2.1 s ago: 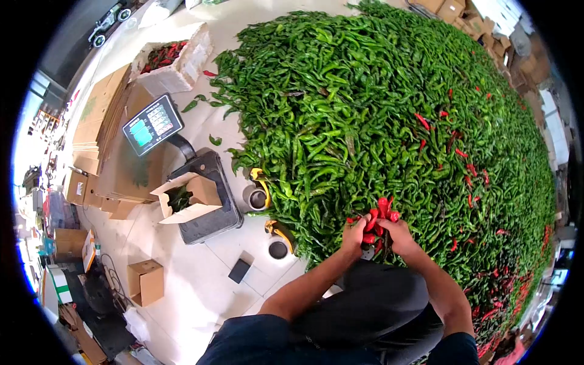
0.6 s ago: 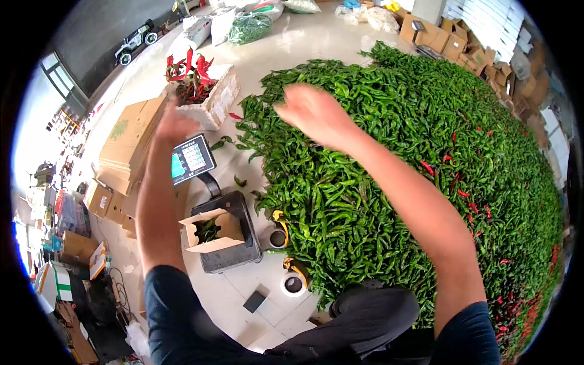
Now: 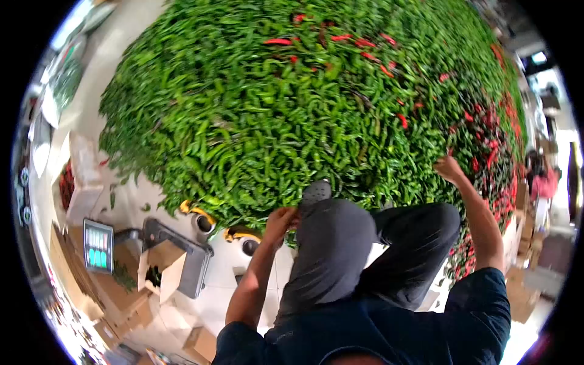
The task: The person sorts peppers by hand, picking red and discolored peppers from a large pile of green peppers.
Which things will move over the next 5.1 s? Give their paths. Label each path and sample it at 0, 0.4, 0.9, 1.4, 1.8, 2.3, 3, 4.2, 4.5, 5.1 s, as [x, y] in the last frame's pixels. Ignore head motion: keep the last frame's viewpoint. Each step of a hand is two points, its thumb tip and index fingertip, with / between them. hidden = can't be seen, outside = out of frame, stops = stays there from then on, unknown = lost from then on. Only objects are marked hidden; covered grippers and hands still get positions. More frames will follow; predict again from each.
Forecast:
bunch of dark, olive and red peppers: hidden [365, 97] [347, 117] [336, 117] [337, 124] [333, 126] [345, 116] [358, 132] [351, 137] [317, 132]
olive-brown pepper: hidden hidden hidden hidden hidden hidden [352, 123] [376, 135] [367, 137] [345, 130]
left hand: [293, 209]/[295, 211] [337, 144]/[337, 145] [344, 126]/[343, 126] [340, 114]/[327, 99] [340, 116]/[340, 113] [335, 120]/[335, 118] [342, 109]/[345, 108] [355, 119]/[360, 122] [347, 128]/[349, 127] [319, 128]/[315, 126]
right hand: [434, 166]/[436, 155] [379, 137]/[378, 132] [353, 126]/[349, 115] [372, 103]/[370, 98] [361, 116]/[360, 117] [347, 85]/[350, 91] [350, 119]/[349, 121] [375, 115]/[361, 117] [369, 116]/[362, 120] [406, 128]/[406, 127]

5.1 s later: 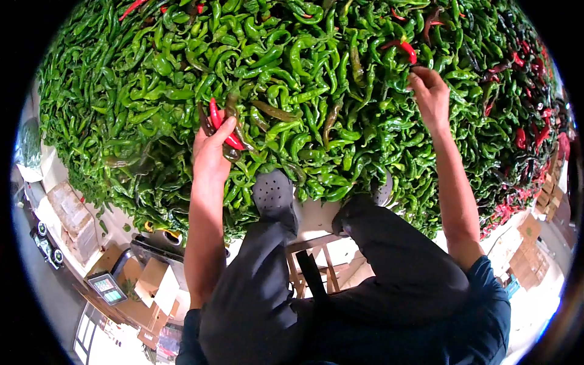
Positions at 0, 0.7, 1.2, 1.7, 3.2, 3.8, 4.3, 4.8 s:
bunch of dark, olive and red peppers: [224, 128] [299, 147] [294, 134] [306, 147] [285, 135] [302, 142] [315, 131] [294, 146]
dark reddish-brown pepper: [431, 22] [431, 22] [431, 22] [436, 11] [436, 74] [401, 119] [373, 121] [457, 226]
yellowish-brown curved pepper: hidden hidden hidden hidden [360, 113] [367, 99] [331, 108] [440, 204]
left hand: [225, 118]/[224, 111] [298, 131]/[304, 122] [302, 121]/[300, 117] [311, 145]/[315, 132] [291, 125]/[293, 113] [309, 135]/[318, 118] [327, 120]/[328, 101] [301, 132]/[305, 123]
right hand: [412, 73]/[412, 68] [405, 51]/[414, 50] [369, 89]/[369, 83] [424, 13]/[436, 23] [416, 71]/[418, 75] [390, 113]/[374, 113] [366, 111]/[344, 122] [451, 223]/[447, 218]

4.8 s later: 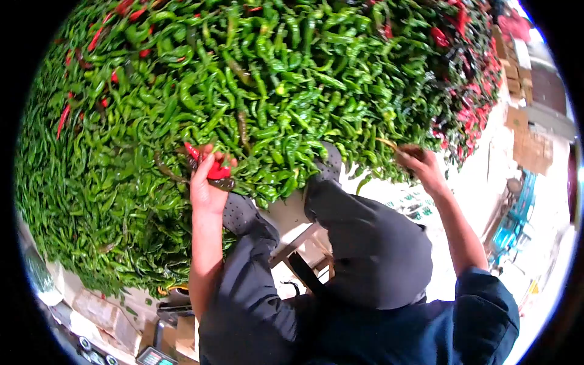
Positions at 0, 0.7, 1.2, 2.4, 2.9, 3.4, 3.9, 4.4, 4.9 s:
bunch of dark, olive and red peppers: [212, 170] [232, 165] [237, 163] [274, 75] [204, 176] [78, 267] outside outside [210, 347]
dark reddish-brown pepper: [413, 156] [434, 111] [395, 12] [354, 73] [444, 170] [473, 210] [508, 284] hidden outside
yellowish-brown curved pepper: [391, 145] [366, 178] [352, 197] [352, 197] [352, 197] [349, 197] [407, 232] hidden hidden
left hand: [210, 156]/[211, 147] [232, 153]/[233, 145] [237, 154]/[238, 148] [303, 71]/[289, 66] [182, 161]/[197, 131] [47, 268]/[48, 228] unknown
right hand: [404, 156]/[399, 155] [417, 123]/[422, 119] [370, 19]/[384, 24] [308, 90]/[308, 88] [417, 162]/[416, 164] [365, 210]/[366, 206] [411, 247]/[415, 237] [490, 346]/[500, 324] outside/[150, 341]

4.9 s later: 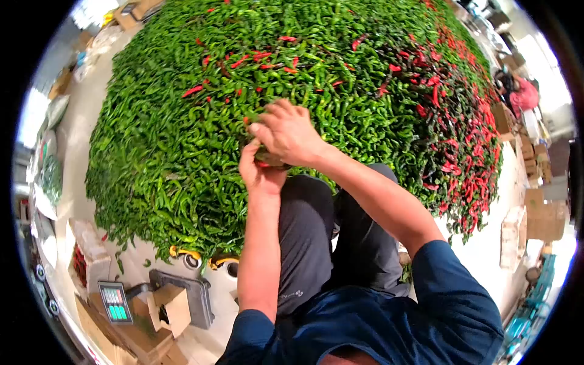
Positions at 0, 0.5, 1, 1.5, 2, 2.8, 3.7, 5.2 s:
bunch of dark, olive and red peppers: [265, 153] [256, 147] [270, 156] [280, 154] [281, 163] [282, 162] [276, 164] [280, 134]
dark reddish-brown pepper: [300, 127] [253, 137] [269, 149] [282, 148] [283, 157] [284, 156] [279, 159] [283, 135]
red plastic string: hidden [337, 83] [337, 83] [337, 83] [337, 83] [336, 82] [348, 74] [337, 81]
bunch of dark red peppers: hidden [373, 84] [373, 84] [373, 84] [372, 90] hidden [342, 73] hidden
left hand: [252, 140]/[264, 124] [245, 142]/[252, 130] [262, 148]/[268, 146] [275, 147]/[282, 145] [276, 157]/[282, 154] [277, 158]/[284, 153] [271, 160]/[279, 155] [273, 135]/[284, 127]
right hand: [256, 131]/[262, 119] [352, 116]/[353, 114] [382, 93]/[383, 91] [368, 80]/[370, 75] [381, 101]/[381, 98] [343, 87]/[343, 83] [350, 89]/[358, 91] [345, 82]/[347, 80]

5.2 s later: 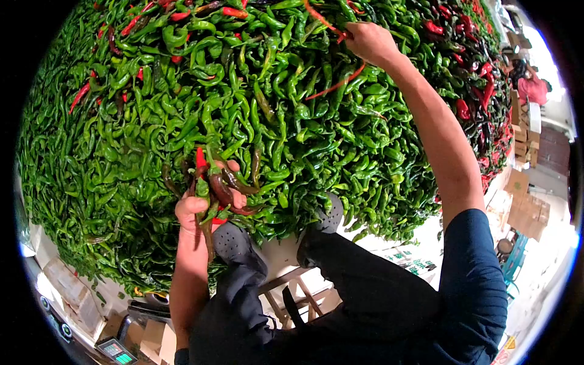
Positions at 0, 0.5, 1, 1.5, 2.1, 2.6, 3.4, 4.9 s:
bunch of dark, olive and red peppers: [214, 190] [204, 195] [195, 205] [139, 328] hidden outside outside outside
dark reddish-brown pepper: [221, 190] [211, 192] [197, 198] [108, 320] hidden outside hidden hidden
red plastic string: [342, 38] [327, 32] [432, 68] [495, 263] [383, 324] outside outside hidden
bunch of dark red peppers: hidden hidden [442, 88] [480, 281] [467, 314] [448, 348] outside outside
left hand: [198, 202]/[221, 161] [193, 206]/[212, 170] [180, 214]/[195, 175] [119, 346]/[96, 303] unknown
right hand: [352, 37]/[354, 33] [344, 35]/[344, 34] [438, 67]/[436, 68] [496, 268]/[493, 266] [386, 329]/[389, 324] [459, 353]/[459, 321] outside outside

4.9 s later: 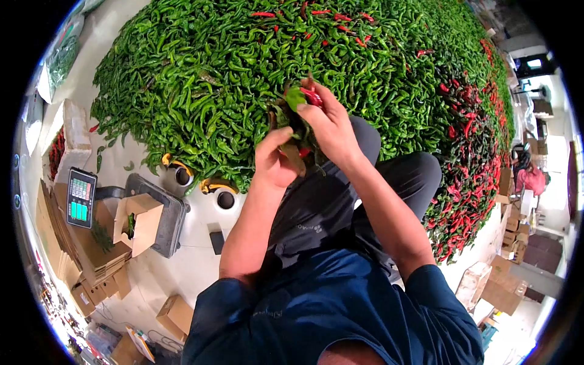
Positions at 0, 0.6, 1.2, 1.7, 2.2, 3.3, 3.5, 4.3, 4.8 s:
bunch of dark, olive and red peppers: [294, 128] [253, 128] [167, 146] hidden hidden hidden hidden hidden hidden
bunch of dark red peppers: [310, 97] [263, 107] [164, 134] hidden hidden hidden hidden hidden hidden
left hand: [285, 131]/[294, 103] [230, 131]/[253, 103] [147, 155]/[152, 133] [113, 138]/[117, 136] [274, 155]/[275, 152] [311, 155]/[312, 162] [309, 143]/[311, 153] [291, 125]/[301, 131] [284, 126]/[298, 126]
right hand: [302, 104]/[301, 86] [262, 89]/[271, 87] [314, 112]/[317, 102] [302, 120]/[304, 106] [355, 131]/[359, 113] [343, 89]/[351, 84] [330, 70]/[342, 72] [325, 76]/[327, 80] [322, 70]/[324, 81]

